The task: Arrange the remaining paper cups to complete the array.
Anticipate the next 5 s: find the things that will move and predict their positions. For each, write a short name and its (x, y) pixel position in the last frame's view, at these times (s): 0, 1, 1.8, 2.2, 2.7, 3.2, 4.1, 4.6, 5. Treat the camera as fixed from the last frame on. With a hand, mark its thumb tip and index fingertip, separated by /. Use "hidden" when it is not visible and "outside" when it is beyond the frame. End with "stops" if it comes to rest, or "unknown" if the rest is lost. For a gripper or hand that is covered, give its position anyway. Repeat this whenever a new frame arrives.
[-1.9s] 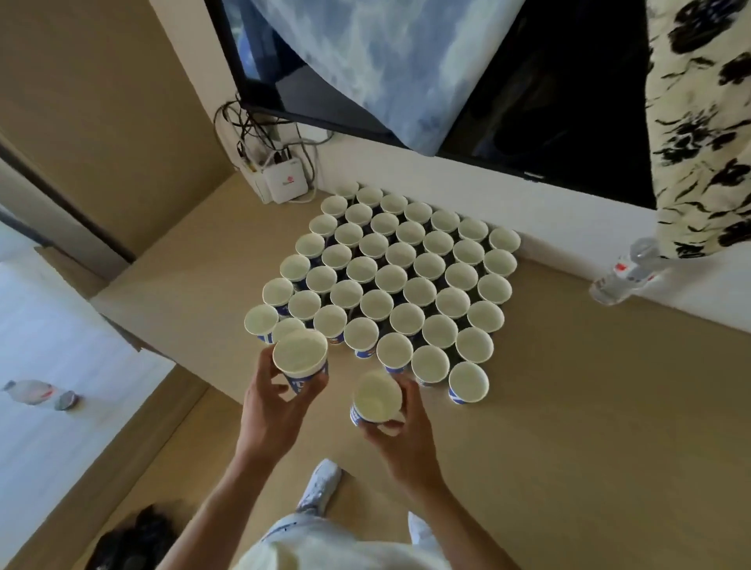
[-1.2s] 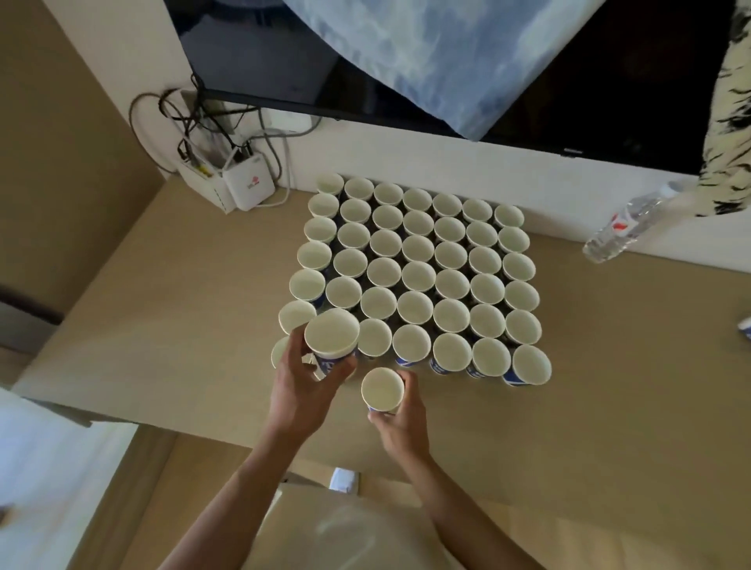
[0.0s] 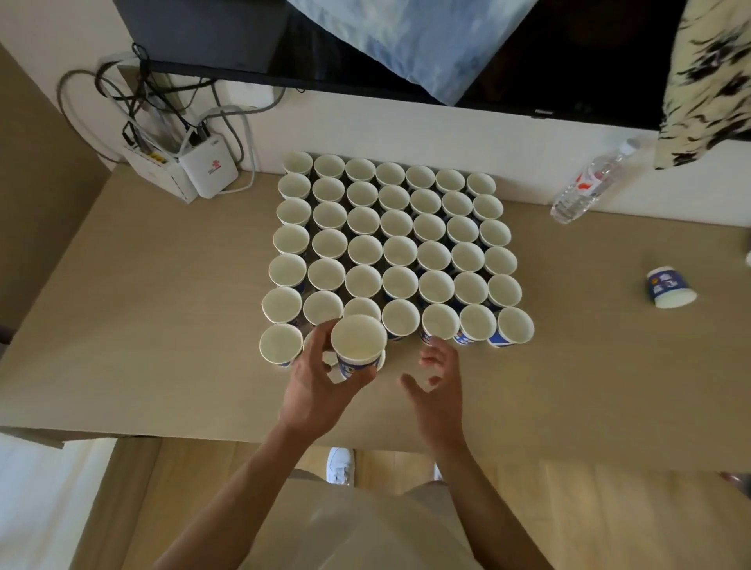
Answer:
blue and white paper cup: (358, 343) (410, 362) (406, 356) stops
blue and white paper cup: (670, 288) (670, 288) (670, 288) (670, 288) (670, 288) (683, 215) (598, 332) (469, 368) (451, 364)
left hand: (377, 369)/(350, 327) (367, 363)/(354, 335) (431, 359)/(416, 334) (540, 315)/(524, 295) (568, 293)/(556, 277) (564, 316)/(543, 304) (482, 327)/(468, 313) (437, 359)/(426, 341) (413, 376)/(410, 360)
right hand: (397, 378)/(426, 342) (393, 383)/(414, 357) (450, 400)/(474, 373) (551, 338)/(571, 312) (599, 267)/(590, 233) (574, 268)/(561, 241) (515, 375)/(524, 334) (440, 396)/(453, 360) (440, 392)/(451, 358)

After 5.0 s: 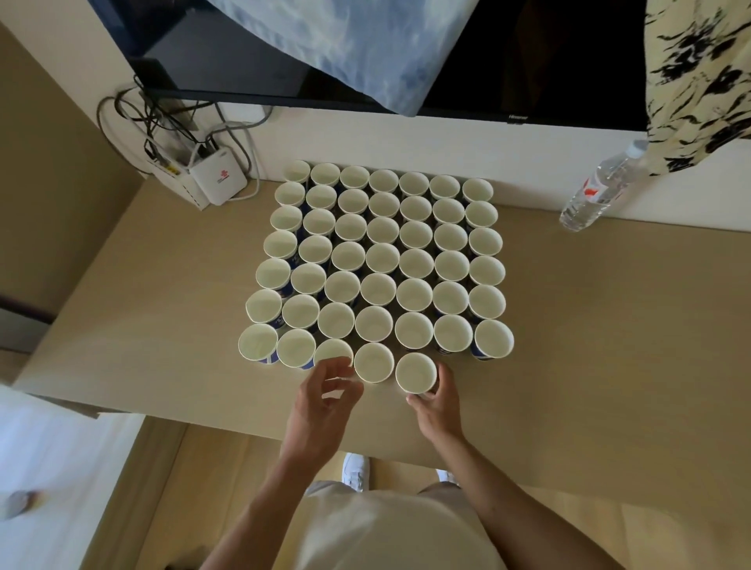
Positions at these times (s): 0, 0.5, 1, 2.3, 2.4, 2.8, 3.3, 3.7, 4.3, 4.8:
left hand: (356, 383)/(354, 367) (367, 389)/(361, 373) (459, 375)/(461, 357) outside outside outside outside outside outside outside
right hand: (411, 401)/(424, 368) (420, 402)/(443, 371) (524, 384)/(559, 373) outside outside outside outside outside outside outside

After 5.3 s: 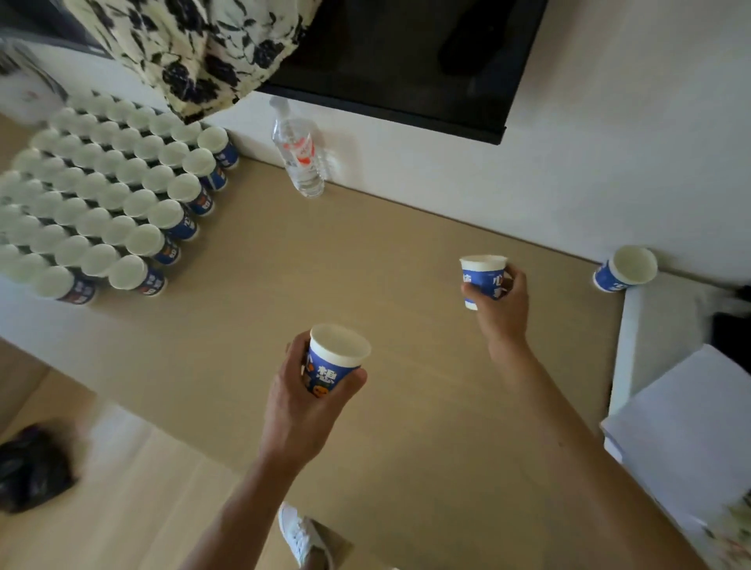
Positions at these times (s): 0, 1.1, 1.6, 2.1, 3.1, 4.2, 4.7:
blue and white paper cup: (332, 360) outside outside outside outside (123, 313) (128, 310)
blue and white paper cup: (483, 280) (26, 407) (47, 309) (83, 305) (80, 298) stops
left hand: (365, 375)/(337, 341) outside outside outside outside outside/(16, 263) outside/(7, 263)
right hand: (464, 286)/(498, 266) outside/(49, 393) (34, 334)/(58, 300) (62, 320)/(107, 302) (39, 310)/(74, 284) (112, 332)/(135, 305) (122, 331)/(139, 306)

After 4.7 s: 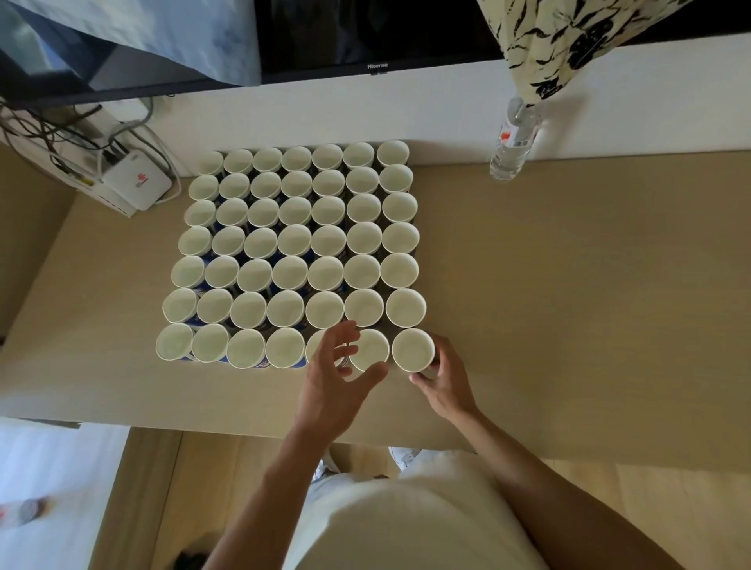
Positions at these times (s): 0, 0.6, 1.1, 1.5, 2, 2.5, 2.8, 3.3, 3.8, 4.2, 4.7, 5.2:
blue and white paper cup: hidden hidden outside outside outside outside outside outside (633, 480) outside (150, 486) (146, 406)
left hand: (390, 364)/(360, 326) (445, 365)/(413, 324) (686, 451)/(627, 394) outside outside outside outside outside (724, 519)/(625, 479) outside (198, 476)/(127, 478) (171, 411)/(132, 399)
right hand: (412, 376)/(420, 342) (482, 348)/(499, 314) (699, 391)/(719, 358) outside outside outside outside outside (700, 437)/(717, 395) (478, 513)/(462, 457) (222, 443)/(225, 405) (169, 372)/(191, 342)

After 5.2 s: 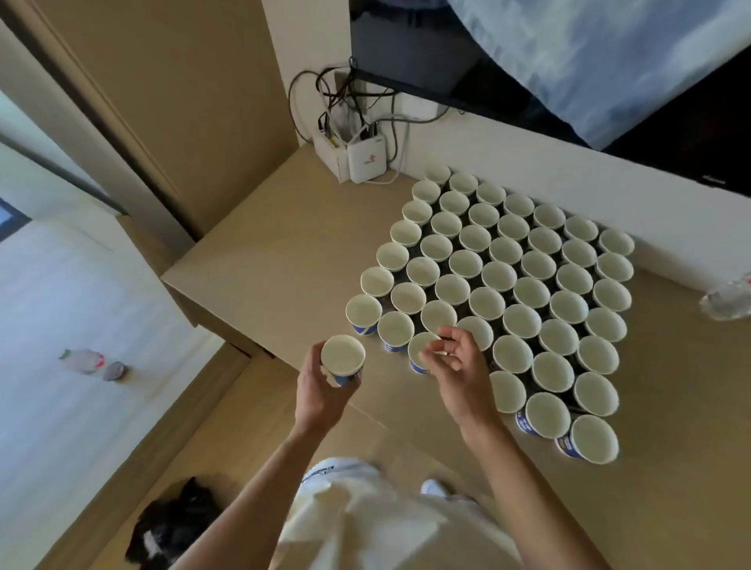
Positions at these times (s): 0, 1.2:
blue and white paper cup: (343, 358) (346, 343)
left hand: (360, 375)/(337, 347) (351, 366)/(341, 332)
right hand: (421, 352)/(434, 332) (392, 361)/(409, 349)

